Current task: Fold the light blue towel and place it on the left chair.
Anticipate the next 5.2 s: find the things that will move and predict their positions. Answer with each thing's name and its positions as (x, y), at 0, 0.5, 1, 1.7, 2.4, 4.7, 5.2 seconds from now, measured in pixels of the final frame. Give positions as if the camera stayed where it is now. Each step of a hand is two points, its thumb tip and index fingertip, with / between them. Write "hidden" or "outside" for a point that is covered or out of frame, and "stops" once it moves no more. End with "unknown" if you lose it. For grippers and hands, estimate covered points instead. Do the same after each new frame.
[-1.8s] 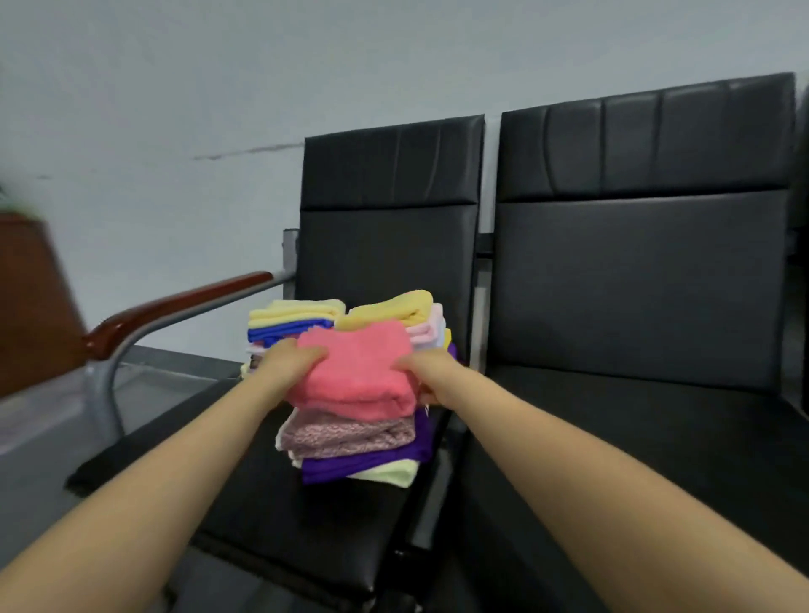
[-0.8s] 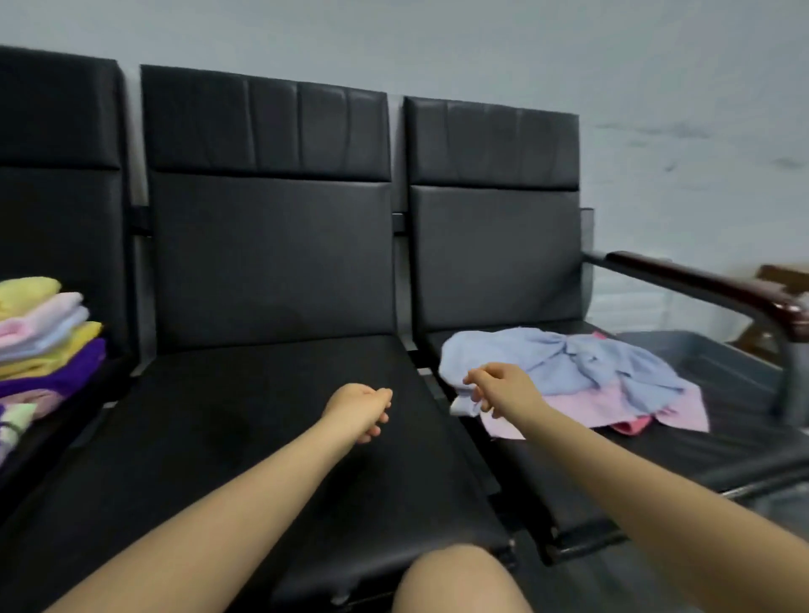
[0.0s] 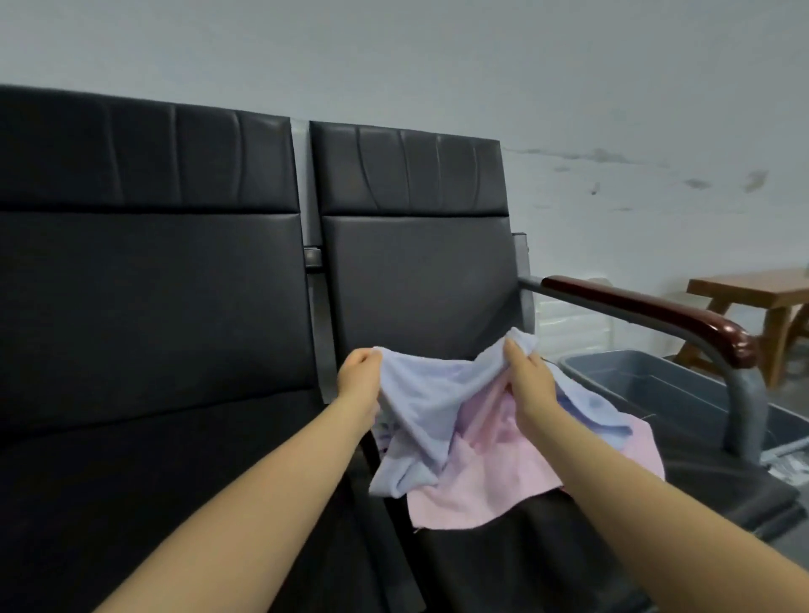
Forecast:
plain light blue towel: (432, 402) (146, 318) (69, 479) (103, 559) (59, 590) (7, 576) outside
pink towel: (499, 468) (197, 519) (376, 556) (511, 473) (464, 448) (409, 504) (409, 504)
left hand: (376, 357)/(386, 356) (94, 240)/(118, 238) (2, 377)/(24, 389) (339, 466)/(319, 466) (156, 436)/(157, 475) outside outside
right hand: (505, 341)/(501, 338) (370, 241)/(362, 253) (376, 405)/(406, 430) (400, 516)/(442, 449) (493, 339)/(500, 366) (283, 414)/(273, 411) (176, 571)/(234, 577)

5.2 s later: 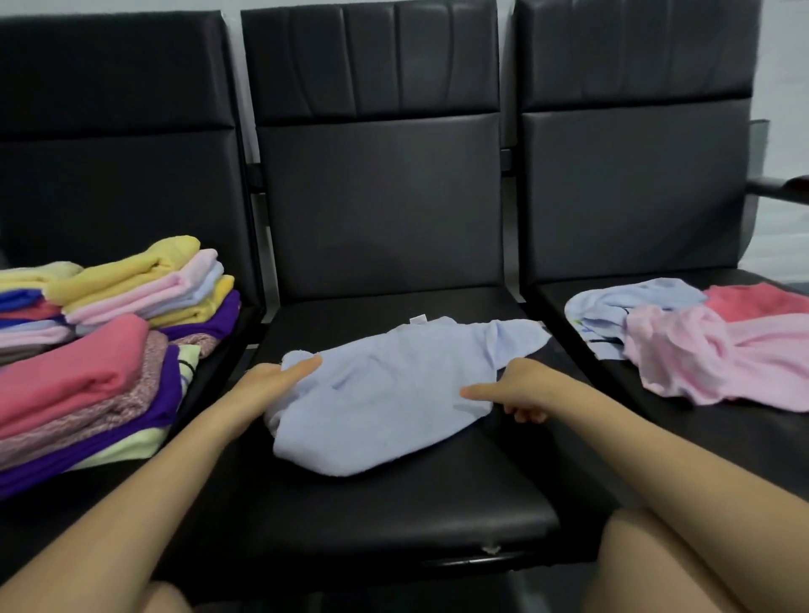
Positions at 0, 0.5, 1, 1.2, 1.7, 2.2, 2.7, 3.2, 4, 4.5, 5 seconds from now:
plain light blue towel: (392, 392) (359, 390) (367, 428) (371, 432) (384, 399) (417, 409) (428, 410) (421, 464) (408, 435) (410, 449) (410, 439)
left hand: (319, 355)/(297, 373) (290, 360)/(299, 369) (296, 339)/(310, 338) (310, 374)/(303, 374) (258, 349)/(267, 349) (270, 351)/(275, 344) (258, 357)/(269, 359) (311, 348)/(304, 368) (289, 321)/(276, 336) (304, 358)/(299, 376) (333, 351)/(337, 346)
right hand: (463, 392)/(503, 403) (446, 334)/(433, 343) (474, 312)/(474, 342) (458, 400)/(489, 389) (525, 333)/(544, 360) (533, 323)/(519, 347) (535, 352)/(534, 369) (503, 331)/(524, 352) (471, 321)/(461, 328) (440, 352)/(455, 339) (460, 332)/(460, 338)

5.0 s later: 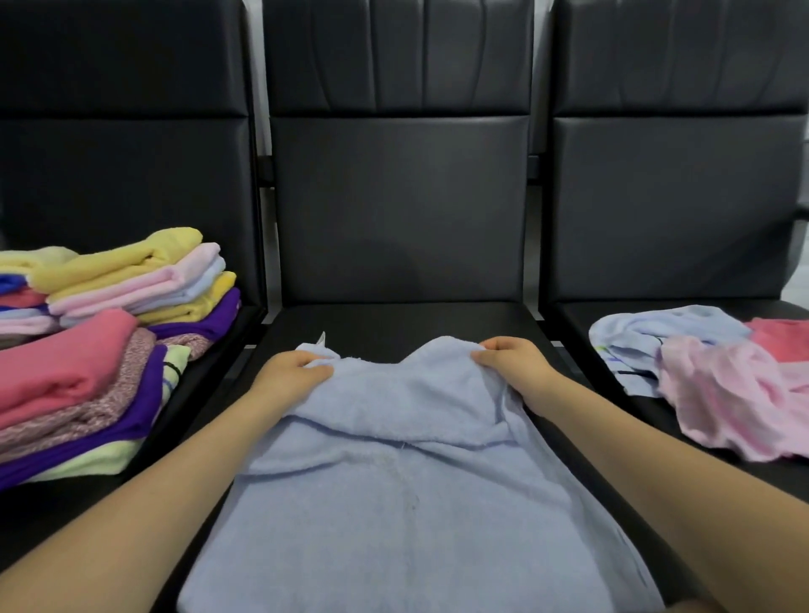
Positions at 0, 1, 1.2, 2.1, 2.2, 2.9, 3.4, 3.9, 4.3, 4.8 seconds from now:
plain light blue towel: (411, 474) (413, 504) (413, 504) (391, 392) (390, 390) (403, 393) (423, 409) (414, 393) (389, 382) (401, 475)
left hand: (332, 364)/(338, 358) (374, 388)/(380, 398) (388, 489)/(384, 489) (375, 483)/(356, 452) (355, 464)/(352, 444) (369, 412)/(357, 443) (325, 407)/(328, 423) (337, 383)/(301, 398) (321, 360)/(309, 386) (319, 398)/(297, 432)
right hand: (473, 352)/(474, 359) (430, 430)/(428, 450) (435, 550)/(433, 511) (416, 470)/(412, 461) (438, 451)/(429, 458) (488, 378)/(508, 394) (505, 386)/(546, 401) (536, 339)/(545, 355) (449, 362)/(458, 374) (475, 398)/(493, 428)

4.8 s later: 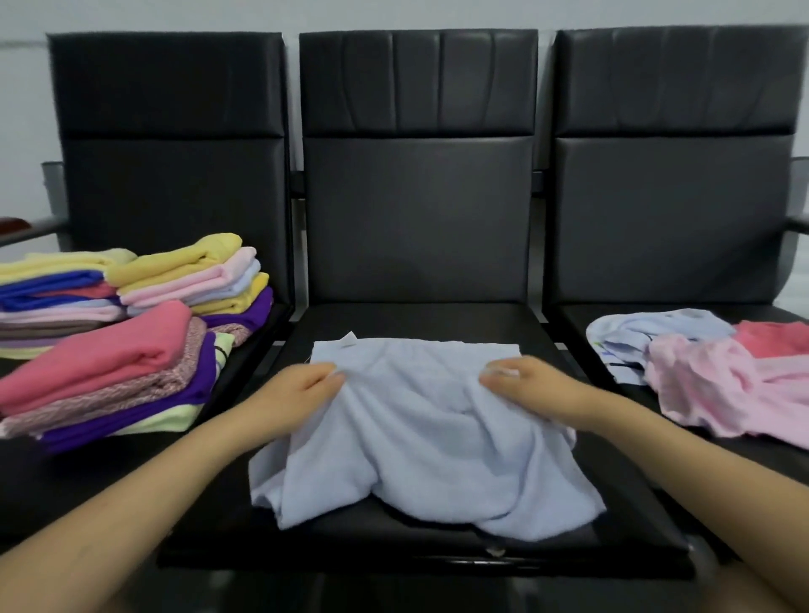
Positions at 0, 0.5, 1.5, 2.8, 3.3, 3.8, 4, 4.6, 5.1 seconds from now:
plain light blue towel: (417, 432) (415, 386) (414, 408) (410, 248) (415, 409) (411, 420) (415, 422) (411, 407) (396, 394)
left hand: (350, 372)/(331, 400) (322, 291)/(323, 298) (334, 356)/(334, 359) (160, 37)/(186, 76) (287, 311)/(281, 307) (315, 315)/(293, 306) (330, 322)/(310, 305) (377, 420)/(379, 431) (397, 484)/(374, 471)
right hand: (479, 376)/(494, 400) (508, 304)/(505, 311) (501, 362)/(497, 356) (628, 39)/(666, 61) (529, 311)/(529, 310) (498, 326)/(520, 311) (504, 324)/(515, 305) (449, 425)/(452, 432) (416, 438)/(424, 444)

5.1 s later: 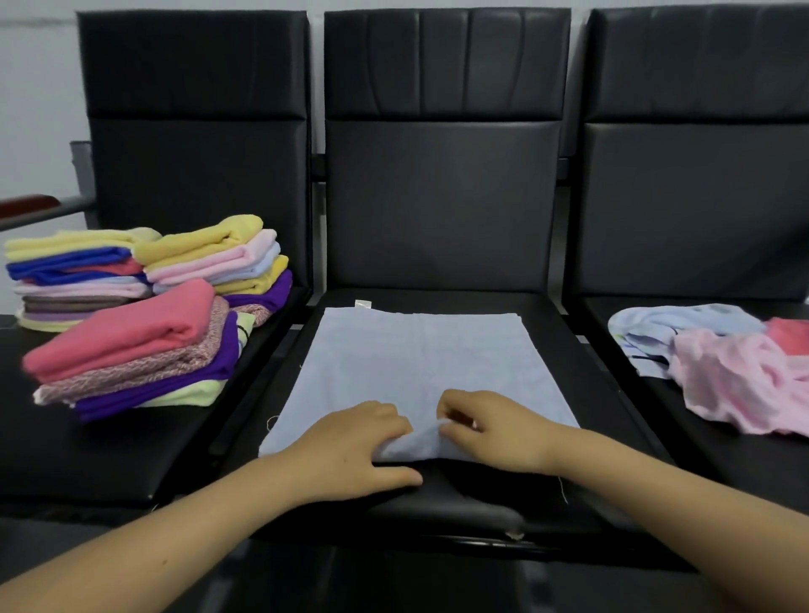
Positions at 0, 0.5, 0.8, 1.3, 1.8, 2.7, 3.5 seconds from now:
plain light blue towel: (417, 377) (427, 365) (431, 370) (439, 430) (443, 404) (443, 398) (415, 401)
left hand: (418, 464)/(393, 450) (393, 396)/(356, 394) (330, 371)/(316, 385) (316, 377)/(315, 392) (336, 330)/(342, 337) (333, 347)/(320, 358) (315, 355)/(331, 356)
right hand: (437, 421)/(444, 427) (506, 383)/(514, 397) (543, 365)/(554, 384) (556, 376)/(537, 387) (557, 352)/(567, 376) (530, 384)/(567, 390) (456, 328)/(451, 336)

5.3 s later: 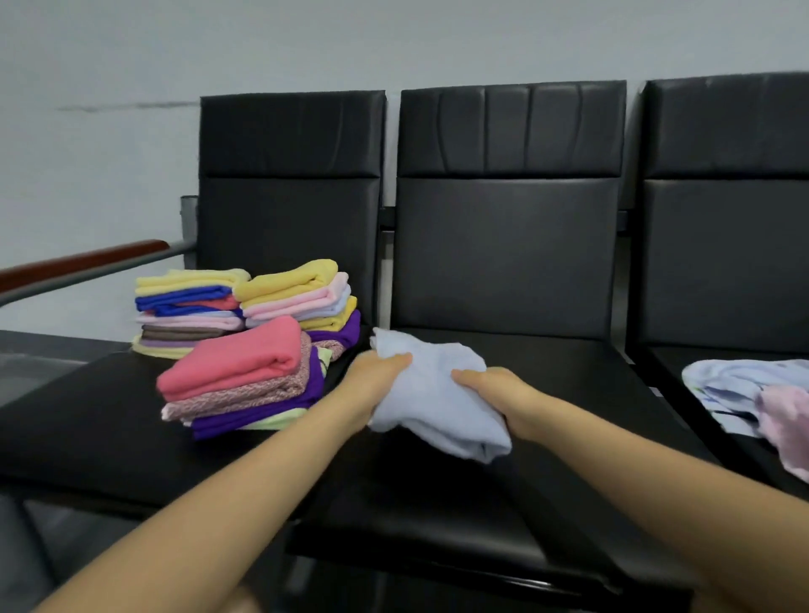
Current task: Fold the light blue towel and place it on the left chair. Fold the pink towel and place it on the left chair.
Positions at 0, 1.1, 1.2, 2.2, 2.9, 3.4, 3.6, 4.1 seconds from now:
plain light blue towel: (432, 394) (243, 347) stops
pink towel: (787, 427) (787, 427) (787, 427) outside outside (502, 348) (479, 401) (508, 408)
left hand: (409, 351)/(398, 364) (387, 319)/(392, 345) (461, 328)/(473, 349) outside (779, 104)/(797, 102) (416, 298)/(419, 304) (398, 386)/(396, 403) (479, 372)/(476, 384)
right hand: (451, 371)/(453, 386) (462, 347)/(456, 360) (540, 350)/(532, 363) outside outside (572, 290)/(562, 292) (551, 376)/(550, 395) (574, 412)/(567, 412)

